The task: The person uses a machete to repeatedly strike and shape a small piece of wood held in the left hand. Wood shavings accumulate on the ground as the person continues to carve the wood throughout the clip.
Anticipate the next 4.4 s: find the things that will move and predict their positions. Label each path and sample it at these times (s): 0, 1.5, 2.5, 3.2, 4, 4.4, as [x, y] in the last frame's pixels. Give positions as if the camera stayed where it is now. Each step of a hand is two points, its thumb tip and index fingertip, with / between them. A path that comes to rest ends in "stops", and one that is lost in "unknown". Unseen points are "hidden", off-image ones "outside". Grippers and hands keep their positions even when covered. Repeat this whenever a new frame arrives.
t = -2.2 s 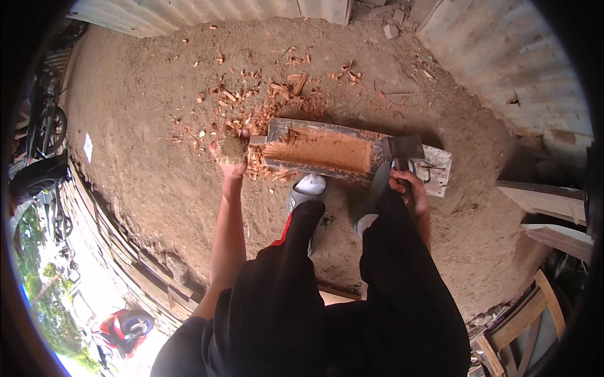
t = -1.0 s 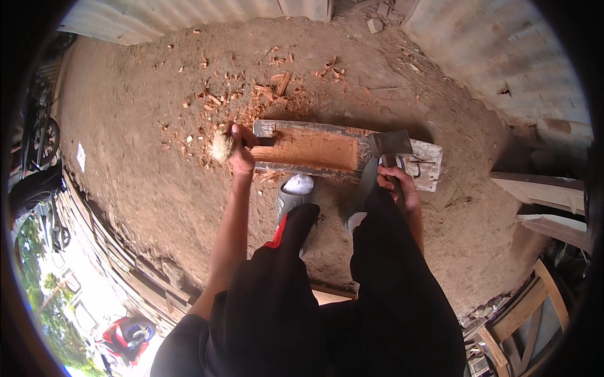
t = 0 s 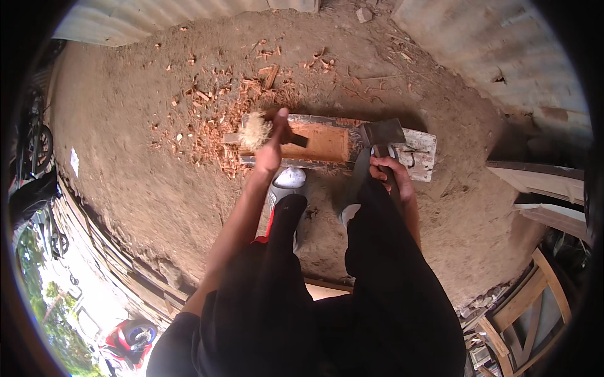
chisel with frayed wooden handle: [271, 135] [244, 138] [274, 147] [298, 140] [276, 135] [269, 146]
left hand: [284, 111]/[285, 128] [250, 124]/[255, 130] [268, 129]/[272, 143] [294, 119]/[297, 131] [281, 116]/[285, 124] [290, 130]/[285, 142]

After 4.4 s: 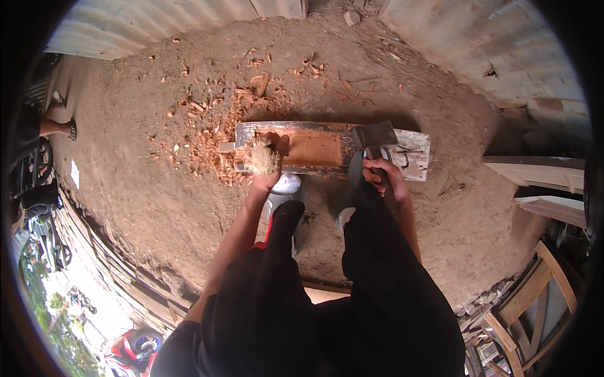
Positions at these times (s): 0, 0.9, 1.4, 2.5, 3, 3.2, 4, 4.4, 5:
chisel with frayed wooden handle: [267, 153] [303, 152] [352, 161] [351, 167] [357, 152] [358, 152] [351, 149] [351, 146] [347, 149]
hatchet with dark handle: [375, 150] [374, 149] [391, 149] [432, 165] [425, 171] [425, 172] [421, 177] [422, 175] [415, 177]
left hand: [287, 137]/[283, 148] [321, 145]/[323, 140] [379, 175]/[370, 152] [370, 178]/[372, 168] [377, 167]/[381, 152] [372, 167]/[381, 151] [366, 160]/[374, 145] [370, 154]/[369, 144] [365, 159]/[368, 148]
right hand: [373, 160]/[372, 170] [373, 159]/[370, 167] [391, 162]/[378, 161] [405, 180]/[409, 177] [400, 186]/[404, 182] [399, 188]/[403, 184] [399, 186]/[404, 183] [401, 182]/[402, 184] [395, 184]/[401, 179]

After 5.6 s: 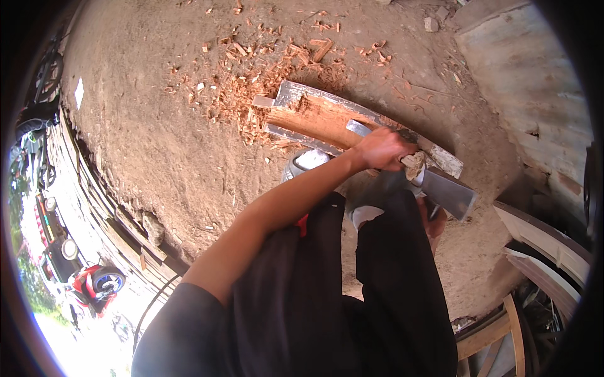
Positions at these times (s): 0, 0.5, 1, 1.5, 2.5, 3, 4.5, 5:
chisel with frayed wooden handle: [384, 145] [383, 141] [384, 142] [379, 139] [377, 138] [373, 132] stops
hatchet with dark handle: [441, 198] [437, 190] [449, 197] [439, 191] [435, 189] [438, 186] [437, 188] [429, 179]
left hand: [397, 161]/[404, 151] [401, 157]/[405, 147] [394, 159]/[405, 148] [390, 155]/[402, 143] [392, 157]/[401, 141] [391, 150]/[396, 136] [391, 151]/[404, 137] [390, 147]/[403, 134]
right hand: [420, 195]/[424, 191] [422, 189]/[421, 195] [418, 191]/[421, 189] [411, 192]/[418, 188] [409, 189]/[414, 188] [409, 185]/[411, 187] [413, 191]/[415, 191] [413, 182]/[415, 186]

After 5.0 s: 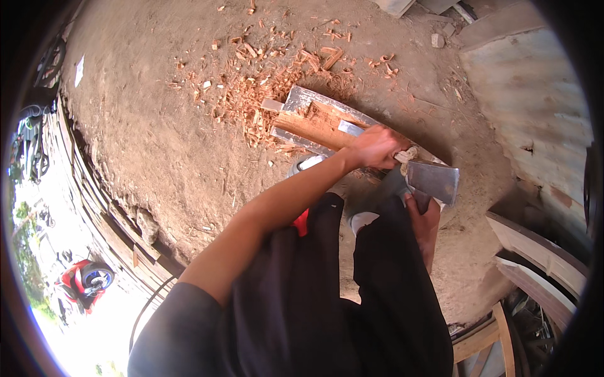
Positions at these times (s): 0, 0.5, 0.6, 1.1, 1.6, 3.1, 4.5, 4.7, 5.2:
hatchet with dark handle: [428, 189] [453, 197] [454, 199] [447, 202] [435, 198] [432, 208] [431, 206] [422, 197] [414, 200]
left hand: [391, 158]/[404, 146] [392, 163]/[394, 151] [395, 166]/[397, 155] [401, 160]/[404, 150] [395, 169]/[401, 158] [387, 164]/[395, 154] [383, 166]/[388, 154] [383, 165]/[387, 153] [378, 163]/[389, 153]
right hand: [412, 192]/[414, 196] [429, 198]/[428, 202] [431, 202]/[429, 205] [425, 197]/[428, 197] [417, 200]/[418, 205] [409, 202]/[411, 203] [405, 200]/[413, 195] stops

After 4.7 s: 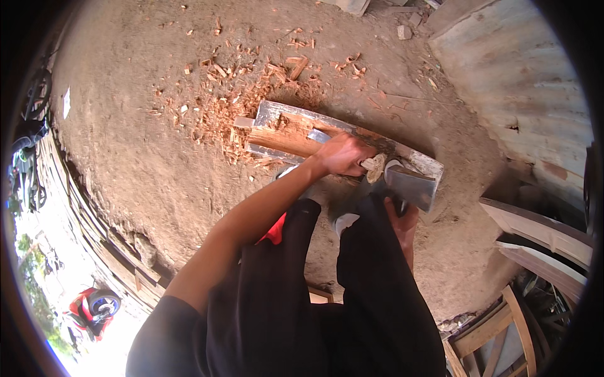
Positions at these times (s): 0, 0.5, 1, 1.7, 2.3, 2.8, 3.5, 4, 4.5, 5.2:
chisel with frayed wooden handle: [345, 151] [346, 150] [349, 149] [339, 147] [341, 145] [340, 142] [340, 142] [339, 139] [341, 138] [332, 130]
hatchet with dark handle: [407, 194] [399, 198] [421, 205] [397, 189] [401, 187] [414, 183] [426, 187] [399, 171] [403, 169] [411, 165]
left hand: [362, 167]/[365, 155] [357, 165]/[367, 154] [362, 166]/[366, 153] [358, 164]/[363, 149] [357, 160]/[362, 142] [357, 155]/[367, 135] [357, 156]/[376, 135] [357, 147]/[365, 134] [358, 147]/[364, 133] [353, 141]/[355, 128]
right hand: [386, 199]/[395, 192] [387, 199]/[396, 189] [389, 199]/[397, 192] [386, 197]/[391, 195] [385, 191]/[390, 191] [390, 187]/[393, 192] [396, 187]/[398, 187] [386, 176]/[390, 187] [400, 171]/[395, 173] [405, 166]/[398, 166]

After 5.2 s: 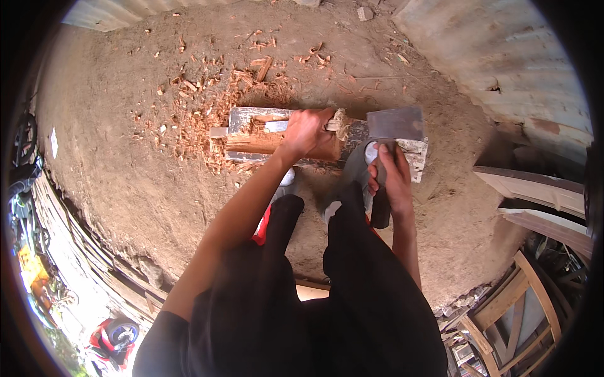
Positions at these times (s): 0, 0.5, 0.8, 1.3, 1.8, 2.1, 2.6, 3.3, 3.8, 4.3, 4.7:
chisel with frayed wooden handle: [306, 123] [304, 126] [302, 130] [345, 158] [329, 136] [309, 126] [361, 171] [367, 154] [365, 160] [358, 158] [364, 159]
hatchet with dark handle: [389, 144] [368, 139] [389, 147] [411, 164] [395, 189] [398, 190] [416, 192] [419, 194] [429, 189] [416, 184] [423, 190]
left hand: [329, 131]/[328, 118] [326, 135]/[326, 119] [322, 135]/[324, 122] [366, 176]/[368, 166] [351, 142]/[348, 130] [334, 122]/[321, 134] [377, 186]/[377, 175] [381, 163]/[379, 157] [379, 170]/[377, 163] [373, 168]/[370, 160] [378, 173]/[377, 161]
right hand: [382, 146]/[376, 147] [364, 148]/[364, 151] [381, 151]/[372, 153] [408, 167]/[397, 168] [390, 196]/[382, 195] [392, 197]/[383, 197] [411, 201]/[403, 200] [410, 205]/[405, 198] [415, 196]/[410, 190] [409, 193]/[404, 188] [414, 199]/[409, 194]

